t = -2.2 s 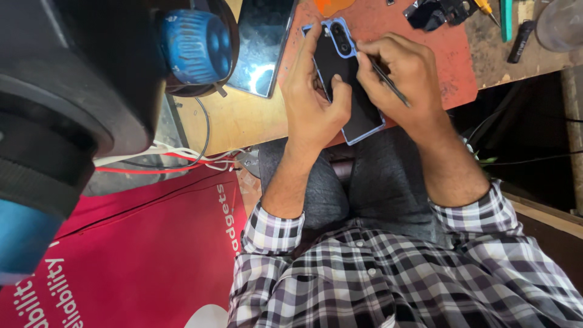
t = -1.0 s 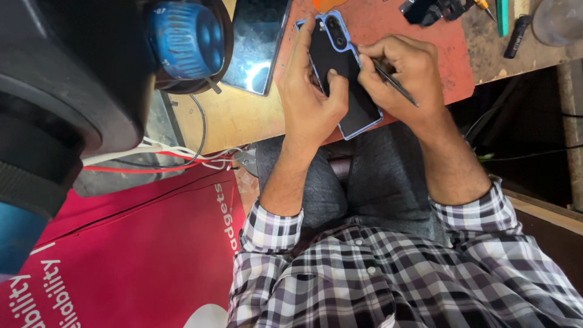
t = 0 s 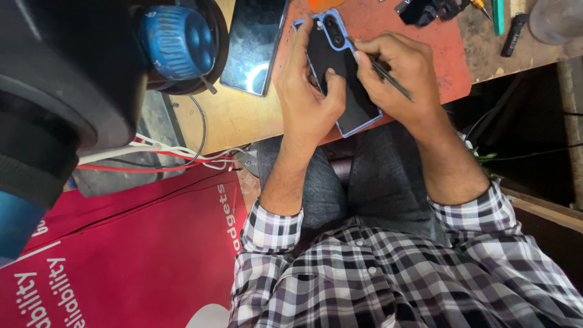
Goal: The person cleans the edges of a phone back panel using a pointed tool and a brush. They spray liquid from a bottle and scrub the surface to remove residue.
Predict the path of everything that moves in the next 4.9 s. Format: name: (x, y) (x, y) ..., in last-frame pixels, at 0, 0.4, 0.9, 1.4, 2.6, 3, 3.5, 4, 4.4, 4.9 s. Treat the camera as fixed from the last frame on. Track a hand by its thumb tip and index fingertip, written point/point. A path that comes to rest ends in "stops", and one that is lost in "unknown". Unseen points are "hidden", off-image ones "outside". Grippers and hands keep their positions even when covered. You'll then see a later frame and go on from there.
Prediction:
metal tweezers: (384, 74) (391, 83) (389, 78) (387, 83) (382, 77) (408, 106) (383, 95) (388, 86) (389, 92) (389, 92)
right hand: (354, 53)/(357, 47) (362, 64)/(365, 57) (359, 57)/(364, 55) (359, 62)/(364, 60) (356, 59)/(359, 55) (378, 85)/(386, 82) (361, 76)/(366, 70) (364, 70)/(367, 59) (363, 73)/(371, 69) (362, 69)/(373, 67)

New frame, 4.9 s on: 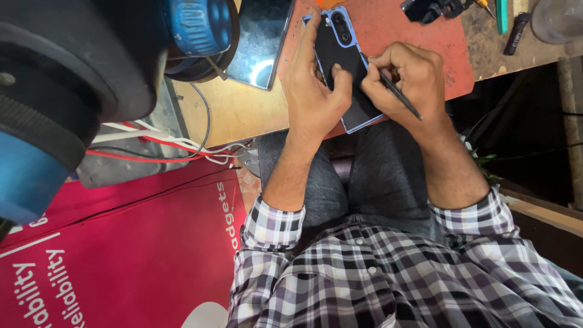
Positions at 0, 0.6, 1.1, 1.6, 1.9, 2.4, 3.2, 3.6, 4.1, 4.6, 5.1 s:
metal tweezers: (394, 89) (391, 86) (393, 82) (391, 79) (391, 81) (390, 92) (399, 120) (401, 129) (420, 149) (398, 147) (401, 127)
left hand: (335, 67)/(310, 11) (335, 68)/(311, 12) (336, 70)/(312, 14) (335, 70)/(310, 13) (341, 65)/(310, 12) (338, 66)/(309, 10) (337, 63)/(307, 9) (336, 65)/(307, 11) (339, 64)/(311, 10) (345, 65)/(309, 8) (380, 136)/(314, 32)
right hand: (367, 65)/(379, 63) (367, 65)/(375, 61) (366, 61)/(375, 60) (366, 59)/(368, 55) (364, 60)/(370, 59) (369, 74)/(379, 68) (377, 99)/(387, 97) (381, 106)/(388, 101) (394, 123)/(401, 119) (383, 126)/(384, 115) (379, 108)/(384, 97)

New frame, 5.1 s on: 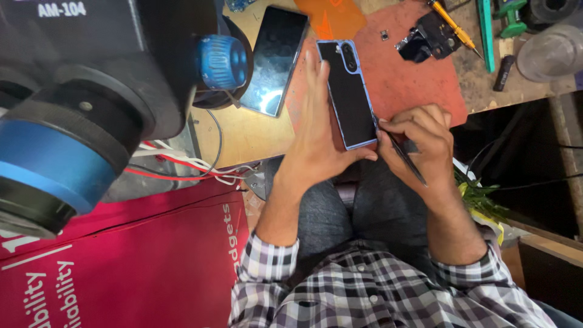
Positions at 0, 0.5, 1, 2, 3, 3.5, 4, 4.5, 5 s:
blue-rimmed phone back panel: (347, 94) (359, 84) stops
metal tweezers: (401, 153) (412, 148) (422, 156) (417, 165) (411, 140) (411, 140) (408, 132) (397, 115) (395, 52)
green toothbrush: (486, 31) (486, 31) (486, 31) (486, 31) (486, 31) (486, 31) (486, 31) (486, 31) (453, 71)
left hand: (381, 162)/(320, 68) (384, 157)/(370, 42) (380, 145)/(353, 38) (379, 142)/(350, 37) (382, 128)/(349, 35) (385, 127)/(350, 35) (385, 132)/(350, 37) (384, 141)/(353, 36) (384, 140)/(352, 36)
right hand: (380, 135)/(385, 126) (385, 133)/(391, 124) (392, 139)/(397, 129) (389, 147)/(396, 146) (382, 125)/(389, 119) (383, 126)/(391, 121) (381, 125)/(389, 114) (379, 110)/(382, 102) (444, 38)/(440, 19)

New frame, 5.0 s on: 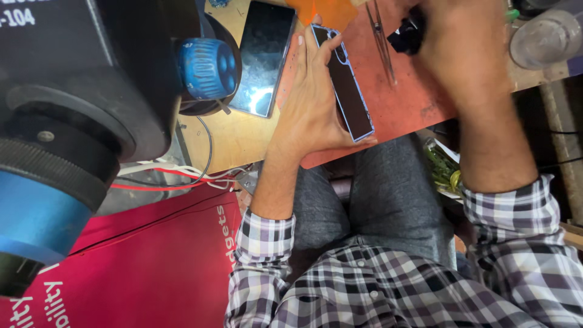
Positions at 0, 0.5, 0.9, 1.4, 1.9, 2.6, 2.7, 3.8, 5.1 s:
green toothbrush: (452, 63) (422, 97) (399, 123) (405, 147) (398, 130) (408, 147) (394, 110) (392, 107) (523, 34)

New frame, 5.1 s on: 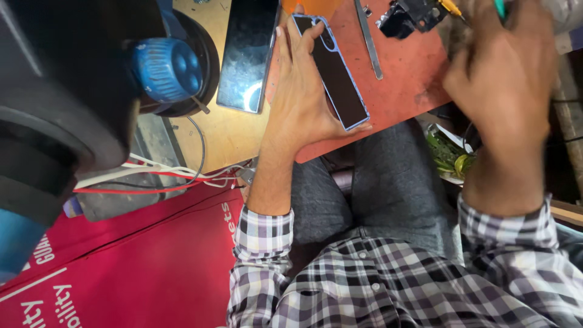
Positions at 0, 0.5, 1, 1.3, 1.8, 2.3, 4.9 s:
green toothbrush: (499, 9) (499, 38) stops
grimy white squeeze bottle: hidden hidden hidden (445, 99) (445, 137) (444, 135) hidden
right hand: (478, 55)/(476, 9) (407, 33)/(413, 13) unknown

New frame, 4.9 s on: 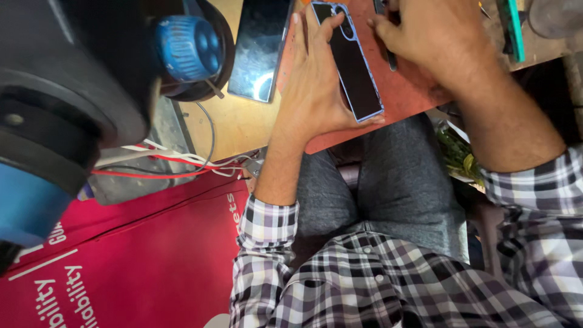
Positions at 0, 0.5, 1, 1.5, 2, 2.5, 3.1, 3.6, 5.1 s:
metal tweezers: (385, 32) (429, 60) (464, 105) (456, 81) (437, 113) (424, 146) (414, 140) (415, 134) (423, 137)
right hand: (374, 23)/(395, 12) (416, 81)/(457, 51) (422, 111)/(450, 89) (435, 95)/(456, 72) (426, 105)/(434, 85) (404, 137)/(408, 125) (394, 131)/(398, 122) (395, 125)/(402, 121) (401, 128)/(407, 127)

